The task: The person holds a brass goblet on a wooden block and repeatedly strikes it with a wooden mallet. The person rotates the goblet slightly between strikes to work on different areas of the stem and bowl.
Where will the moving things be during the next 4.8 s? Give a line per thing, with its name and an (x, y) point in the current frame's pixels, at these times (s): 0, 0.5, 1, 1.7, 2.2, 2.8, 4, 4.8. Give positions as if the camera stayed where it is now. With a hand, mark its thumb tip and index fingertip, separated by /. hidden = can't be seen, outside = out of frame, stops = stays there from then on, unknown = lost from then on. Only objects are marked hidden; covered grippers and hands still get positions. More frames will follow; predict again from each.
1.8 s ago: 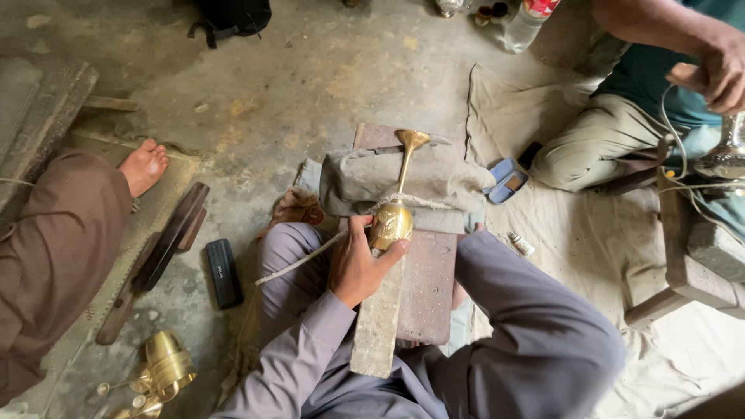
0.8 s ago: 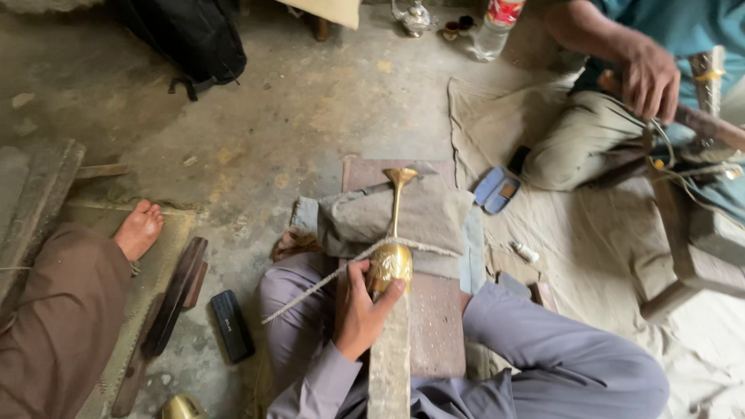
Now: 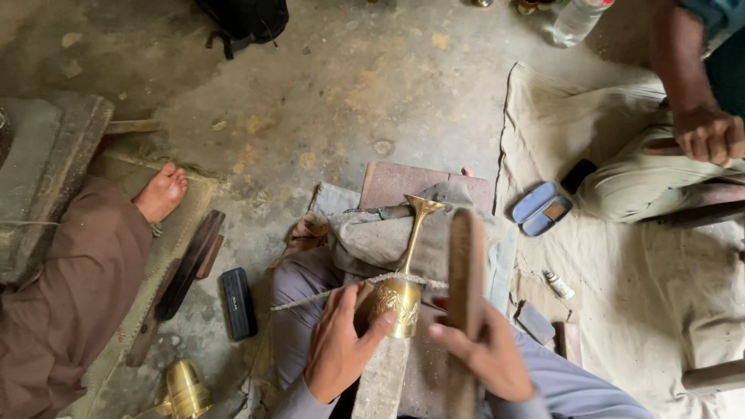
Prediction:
flat wooden mallet stick: (463, 314) (456, 312) (584, 317) (518, 201) (472, 175) (544, 204) (583, 267) (630, 305)
small engraving chisel: hidden (354, 288) (365, 251) (377, 256) (379, 253) (396, 259) (424, 264) (374, 262)
left hand: (389, 314)/(363, 288) (378, 304)/(361, 289) (388, 269)/(371, 248) (399, 266)/(378, 262) (403, 268)/(382, 265) (411, 268)/(393, 262) (431, 286)/(420, 255) (394, 270)/(376, 262)
right hand: (439, 333)/(446, 303) (416, 335)/(446, 303) (539, 364)/(567, 330) (538, 196)/(521, 158) (502, 176)/(478, 159) (544, 200)/(526, 176) (592, 271)/(583, 240) (618, 310)/(637, 268)

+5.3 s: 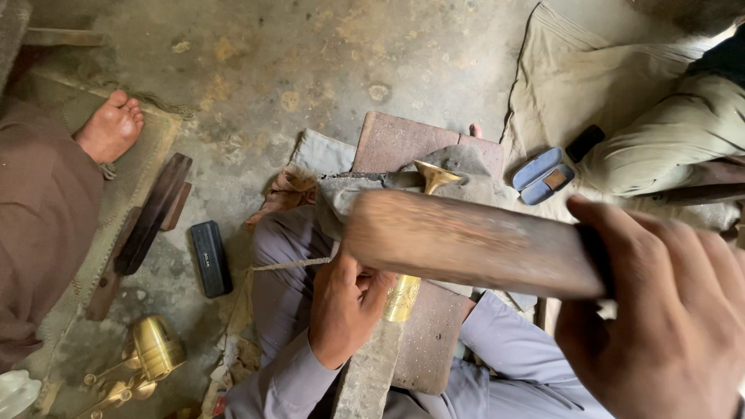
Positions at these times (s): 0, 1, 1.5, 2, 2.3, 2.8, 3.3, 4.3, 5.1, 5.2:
flat wooden mallet stick: (565, 258) (527, 290) (547, 291) (603, 282) (593, 302) (580, 350) (562, 340) (549, 227) (525, 258) (542, 247)
small engraving chisel: (363, 264) (360, 302) (370, 295) (439, 251) (453, 258) (471, 282) (472, 280) (423, 253) (417, 249) (418, 248)
left hand: (396, 264)/(379, 239) (389, 283)/(372, 265) (399, 283)/(393, 262) (438, 272)/(432, 245) (448, 279)/(455, 250) (443, 273)/(479, 274) (445, 279)/(471, 270) (432, 273)/(419, 248) (426, 264)/(410, 252) (431, 268)/(415, 254)
right hand: (593, 274)/(588, 202) (516, 280)/(494, 219) (568, 297)/(549, 233) (625, 303)/(630, 248) (593, 330)/(613, 287) (532, 361)/(570, 339) (542, 352)/(569, 330) (532, 267)/(545, 237) (540, 281)/(557, 249) (527, 273)/(561, 250)

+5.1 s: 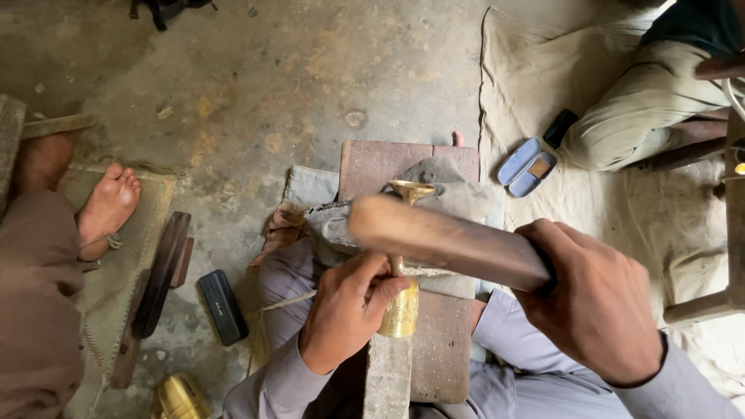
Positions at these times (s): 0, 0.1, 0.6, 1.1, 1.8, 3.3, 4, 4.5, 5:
flat wooden mallet stick: (501, 256) (513, 243) (501, 222) (496, 239) (541, 267) (508, 198) (569, 266) (562, 339) (613, 310)
small engraving chisel: (397, 268) (396, 267) (404, 262) (406, 263) (381, 266) (369, 249) (415, 270) (426, 303) (419, 277)
left hand: (408, 280)/(391, 272) (411, 284)/(396, 273) (415, 282)/(402, 258) (418, 284)/(402, 261) (400, 281)/(384, 277) (391, 261)/(373, 252) (416, 295)/(418, 258) (403, 293)/(431, 294) (417, 301)/(425, 265)
right hand: (518, 276)/(528, 242) (503, 271)/(532, 243) (501, 259)/(520, 225) (509, 262)/(526, 227) (551, 289)/(545, 223) (523, 203)/(504, 161) (571, 296)/(578, 247) (567, 337)/(578, 311) (568, 313)/(604, 282)

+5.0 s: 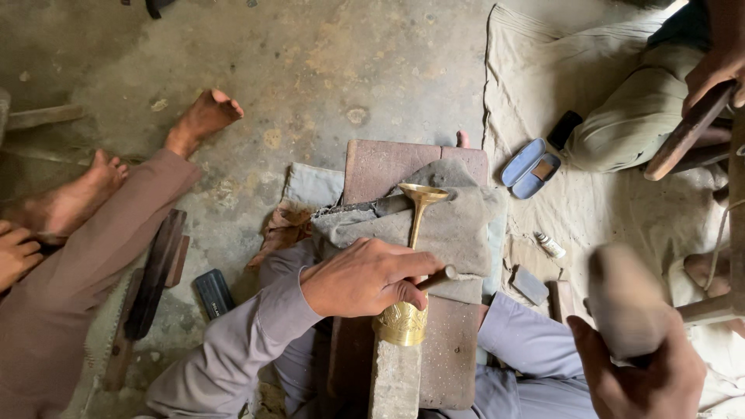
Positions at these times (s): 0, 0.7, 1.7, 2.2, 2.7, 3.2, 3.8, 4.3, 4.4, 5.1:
flat wooden mallet stick: (629, 320) (510, 208) (554, 241) (499, 203) (516, 226) (552, 221) (578, 266) (563, 336) (612, 344) (584, 292)
small engraving chisel: (432, 282) (386, 249) (411, 263) (376, 259) (383, 257) (389, 264) (435, 273) (451, 299) (449, 298) (412, 266)
left hand: (431, 307)/(438, 269) (403, 270)/(390, 261) (421, 286)/(412, 269) (400, 275)/(384, 271) (404, 273)/(386, 271) (410, 279)/(393, 271) (437, 298)/(429, 270) (425, 299)/(453, 291) (426, 299)/(453, 291) (428, 291)/(411, 271)
right hand: (582, 322)/(620, 291) (540, 233)/(527, 204) (570, 254)/(552, 203) (512, 200)/(489, 181) (543, 246)/(518, 194) (552, 229)/(516, 185) (571, 291)/(586, 247) (555, 337)/(573, 311) (551, 337)/(575, 311) (593, 305)/(605, 267)

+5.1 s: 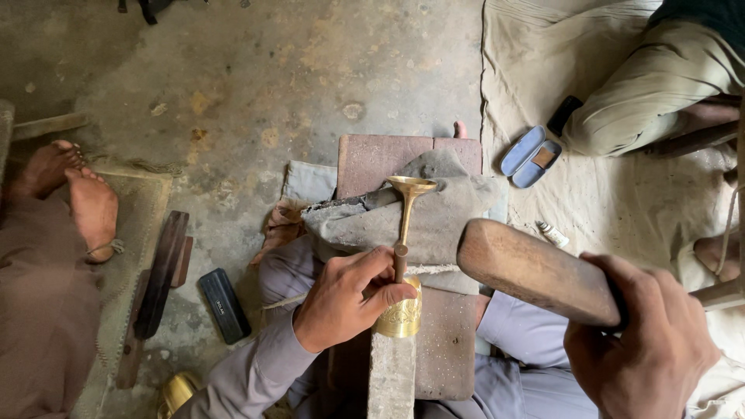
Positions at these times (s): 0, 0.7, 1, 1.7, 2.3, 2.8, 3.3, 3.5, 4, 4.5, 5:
flat wooden mallet stick: (576, 289) (557, 293) (572, 336) (586, 341) (554, 286) (507, 244) (534, 247) (523, 252) (505, 200) (552, 234) (566, 312)
small engraving chisel: (399, 268) (426, 284) (440, 305) (425, 294) (406, 277) (366, 271) (381, 268) (363, 271) (371, 255) (415, 256) (442, 277)
left hand: (415, 293)/(399, 273) (427, 310)/(427, 280) (410, 307)/(439, 300) (413, 306)/(432, 284) (410, 302)/(405, 282) (390, 292)/(373, 288) (399, 284)/(385, 278) (382, 263)/(367, 241) (398, 268)/(379, 270) (424, 285)/(403, 270) (432, 301)/(431, 272)
right hand: (587, 302)/(597, 262) (576, 316)/(588, 266) (574, 338)/(586, 311) (584, 338)/(607, 322) (564, 301)/(566, 254) (503, 241)/(494, 203) (534, 246)/(518, 206) (554, 282)/(529, 212) (526, 219)/(508, 173) (580, 263)/(569, 219) (578, 332)/(586, 289)

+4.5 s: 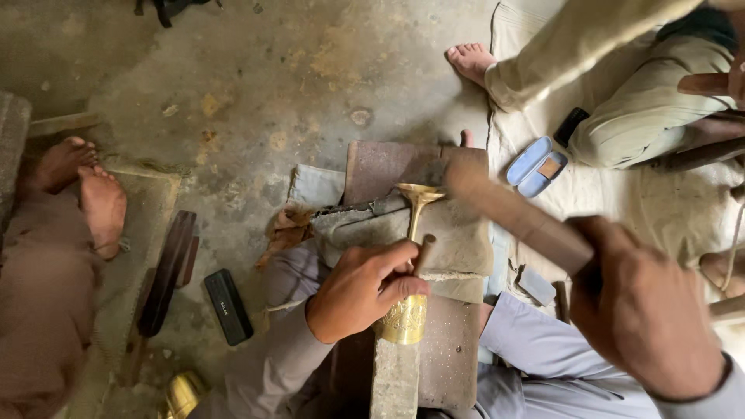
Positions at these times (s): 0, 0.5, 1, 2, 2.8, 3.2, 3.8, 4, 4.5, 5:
flat wooden mallet stick: (559, 242) (571, 320) (617, 297) (588, 329) (546, 332) (563, 293) (566, 245) (563, 257) (580, 265) (576, 261)
small engraving chisel: (421, 258) (448, 281) (442, 278) (464, 279) (461, 294) (448, 272) (421, 245) (424, 249) (441, 251) (426, 252)
left hand: (430, 287)/(409, 272) (437, 304)/(437, 275) (436, 302)/(438, 272) (447, 309)/(466, 269) (431, 297)/(462, 286) (438, 297)/(446, 268) (431, 271)/(410, 250) (434, 274)/(419, 248) (445, 282)/(429, 252) (438, 273)/(421, 252)
right hand: (586, 271)/(576, 228) (582, 341)/(591, 299) (575, 319)/(601, 289) (552, 346)/(583, 324) (529, 340)/(558, 326) (547, 319)/(562, 292) (570, 264)/(577, 228) (559, 264)/(553, 233) (573, 289)/(589, 254) (574, 261)/(565, 235)

